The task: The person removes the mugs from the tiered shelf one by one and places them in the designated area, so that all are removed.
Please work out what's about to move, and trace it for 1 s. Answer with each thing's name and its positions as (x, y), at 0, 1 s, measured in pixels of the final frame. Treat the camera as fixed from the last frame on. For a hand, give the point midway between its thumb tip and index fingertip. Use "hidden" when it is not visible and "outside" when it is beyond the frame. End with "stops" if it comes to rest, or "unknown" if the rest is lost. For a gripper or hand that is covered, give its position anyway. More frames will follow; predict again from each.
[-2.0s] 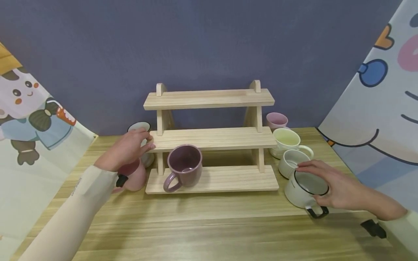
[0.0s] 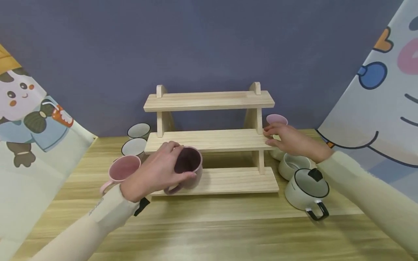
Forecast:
purple mug: (185, 167) (129, 199)
left hand: (191, 163) (131, 194)

